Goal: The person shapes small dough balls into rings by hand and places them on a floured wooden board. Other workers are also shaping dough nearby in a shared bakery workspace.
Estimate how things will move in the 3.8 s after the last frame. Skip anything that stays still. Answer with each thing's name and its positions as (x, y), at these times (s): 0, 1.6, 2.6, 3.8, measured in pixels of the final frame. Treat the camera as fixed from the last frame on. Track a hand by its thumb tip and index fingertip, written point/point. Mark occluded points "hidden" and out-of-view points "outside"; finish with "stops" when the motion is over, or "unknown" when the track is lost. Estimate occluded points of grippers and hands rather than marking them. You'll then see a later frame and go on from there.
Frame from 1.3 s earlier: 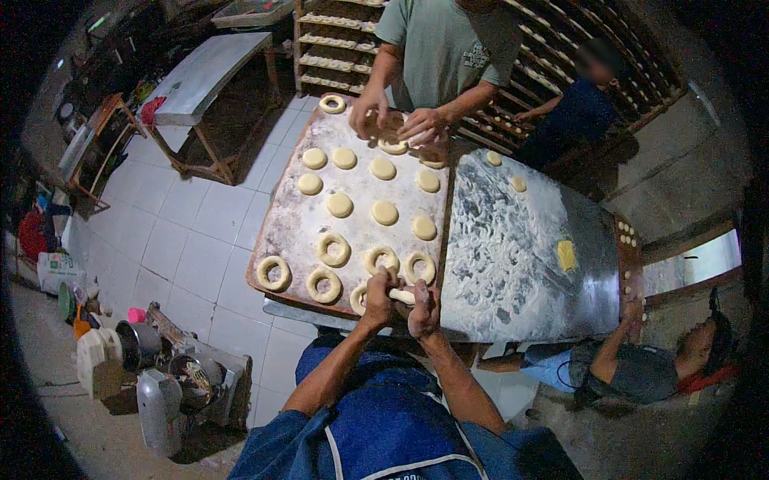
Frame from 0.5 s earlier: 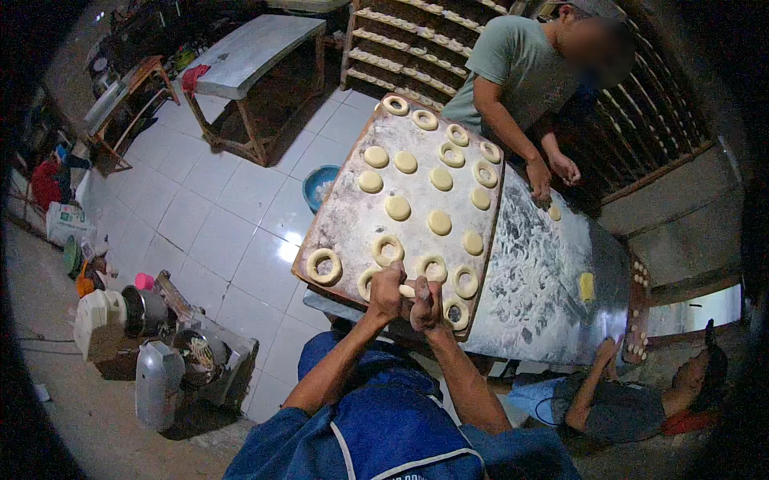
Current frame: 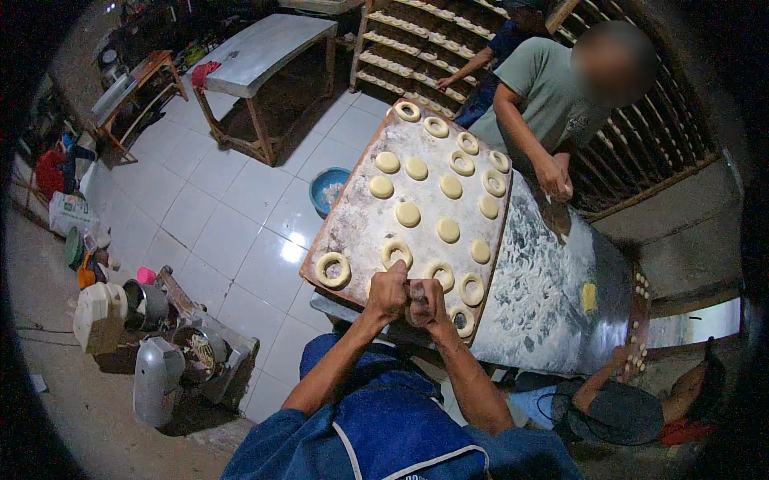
pale dough ring: (407, 296) (346, 238) stops
pale round dough piece: (479, 251) (465, 248) (534, 302) (475, 299)
pale round dough piece: (447, 229) (428, 216) (511, 286) (511, 286)
left hand: (395, 269)/(393, 279) (434, 226)/(433, 215) (529, 303)/(526, 301) (468, 277)/(470, 284)
right hand: (410, 282)/(408, 293) (455, 251)/(464, 242) (525, 307)/(539, 296) (477, 291)/(475, 287)

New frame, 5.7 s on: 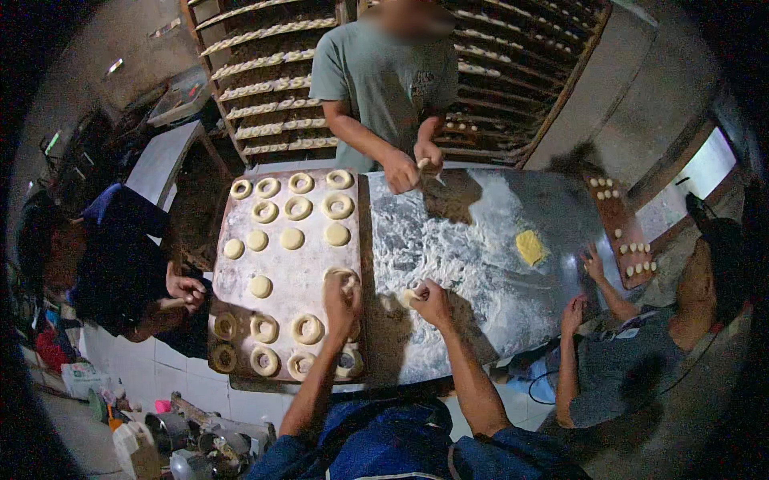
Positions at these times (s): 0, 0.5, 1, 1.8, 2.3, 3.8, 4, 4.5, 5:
pale round dough piece: (412, 296) (406, 310) (385, 323) (355, 332) (330, 332) (305, 286) stops
pale round dough piece: (260, 286) (260, 286) (260, 286) (260, 286) (260, 286) (408, 309) (437, 301) (416, 314) (395, 334)
left hand: (362, 288)/(356, 280) (403, 310)/(404, 306) (371, 322)/(372, 308) (337, 309)/(347, 322) (323, 308)/(326, 321) (387, 314)/(377, 304) (403, 331)/(397, 323) (415, 319)/(414, 314) (389, 337)/(388, 317)
right hand: (414, 299)/(422, 291) (406, 318)/(421, 294) (409, 305)/(391, 313) (364, 316)/(359, 329) (339, 317)/(340, 317) (405, 311)/(406, 302) (438, 298)/(443, 287) (419, 318)/(431, 300) (400, 327)/(395, 309)

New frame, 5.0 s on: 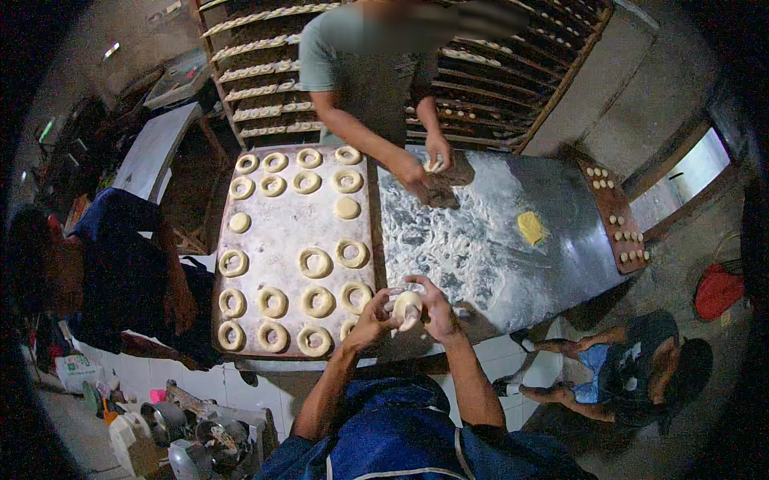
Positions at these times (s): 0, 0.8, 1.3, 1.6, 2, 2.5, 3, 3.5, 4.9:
pale round dough piece: (407, 308) (347, 312) (308, 319) (291, 318) (282, 311) (264, 292) (275, 263) stops
pale round dough piece: (346, 208) (346, 208) (346, 208) (346, 208) (346, 208) (346, 208) (349, 208) (345, 226) (362, 318)
left hand: (401, 312)/(400, 292) (327, 295)/(339, 306) (299, 301)/(304, 310) (279, 298)/(289, 310) (267, 289)/(281, 301) (244, 270)/(259, 283) (267, 263)/(262, 255) (244, 308)/(243, 307) (362, 313)/(357, 297)
right hand: (411, 302)/(406, 284) (359, 292)/(356, 298) (307, 308)/(321, 321) (287, 309)/(304, 318) (283, 301)/(302, 310) (271, 289)/(285, 286) (348, 219)/(358, 203) (347, 228)/(349, 211) (373, 328)/(367, 300)

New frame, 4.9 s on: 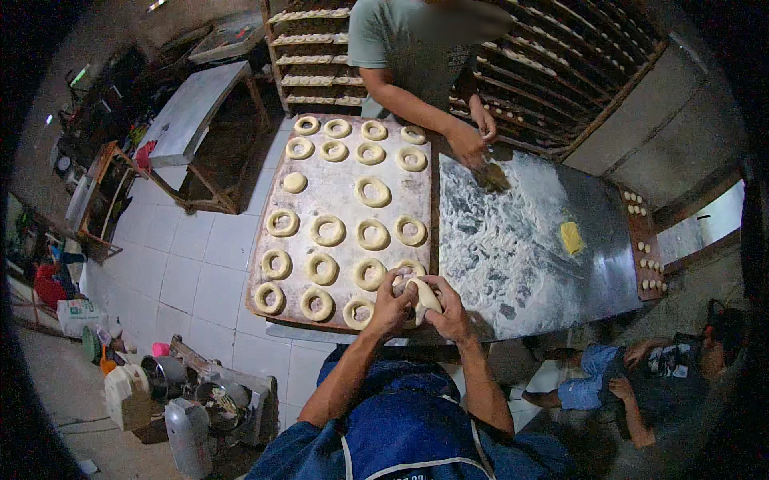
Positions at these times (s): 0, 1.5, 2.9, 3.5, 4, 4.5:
pale round dough piece: (421, 296) (423, 260) (412, 195) stops
pale dough ring: (369, 274) (369, 274) (373, 273) (374, 312) (363, 310) (364, 291)
left hand: (418, 291)/(414, 275) (400, 237)/(411, 254) (362, 275)/(357, 263) (364, 296)/(361, 302) (357, 291)/(358, 302) (345, 265)/(354, 281)
right hand: (428, 308)/(426, 280) (430, 245)/(428, 270) (398, 293)/(398, 275) (381, 300)/(372, 312) (367, 299)/(370, 310) (368, 288)/(375, 296)

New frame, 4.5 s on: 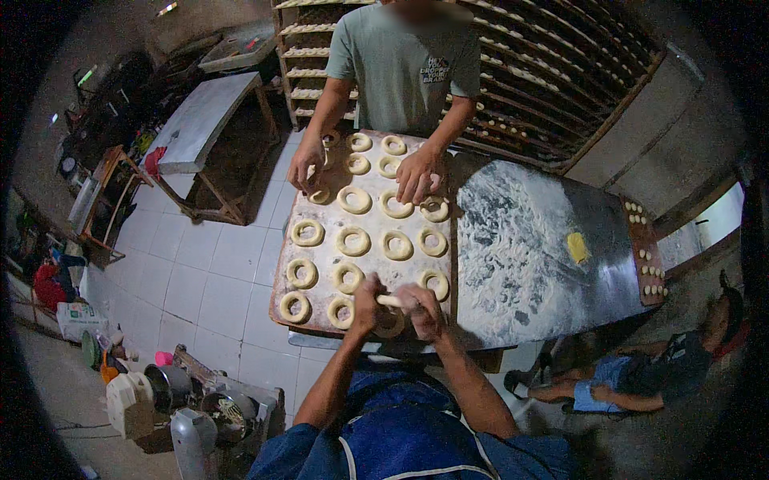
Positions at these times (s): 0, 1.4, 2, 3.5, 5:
pale dough ring: (390, 300) (391, 282) stops
pale dough ring: (342, 312) (342, 312) (341, 340) (346, 315) (344, 316)
pale dough ring: (348, 277) (348, 277) (348, 277) (346, 277) (389, 322)
left hand: (370, 275)/(378, 291) (318, 334)/(312, 328) (323, 333)/(323, 330) (340, 311)/(333, 299) (383, 299)/(382, 310)
right hand: (398, 296)/(402, 304) (438, 325)/(435, 316) (354, 344)/(350, 336) (360, 273)/(364, 261) (395, 303)/(392, 318)

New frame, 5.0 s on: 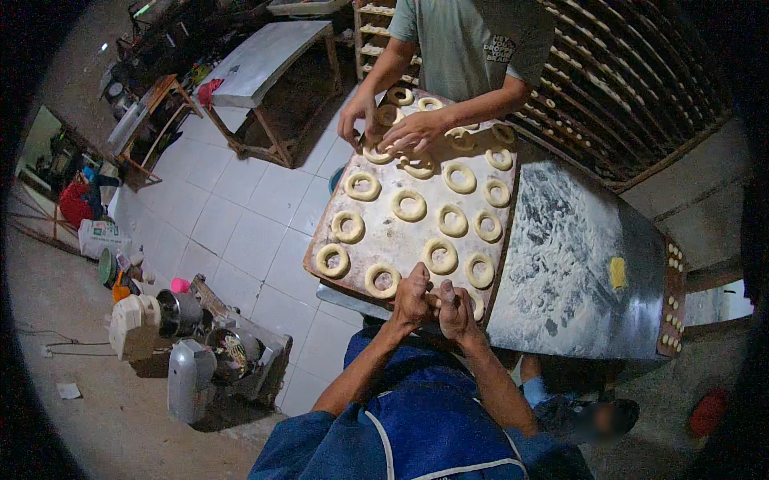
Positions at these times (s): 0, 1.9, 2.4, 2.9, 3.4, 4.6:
pale dough ring: (347, 226) (347, 226) (347, 226) (347, 226) (346, 225) (334, 300)
pale dough ring: (433, 299) (394, 245) stops
pale dough ring: (332, 260) (348, 293) (361, 283) (337, 286) (337, 263) (332, 261)
left hand: (427, 272)/(422, 283) (331, 268)/(334, 271) (351, 262)/(352, 276) (316, 266)/(335, 278) (331, 257)/(322, 252) (317, 277)/(327, 291)
right hand: (442, 280)/(432, 295) (356, 278)/(344, 283) (366, 273)/(372, 284) (332, 286)/(339, 288) (358, 233)/(366, 214) (345, 304)/(338, 288)

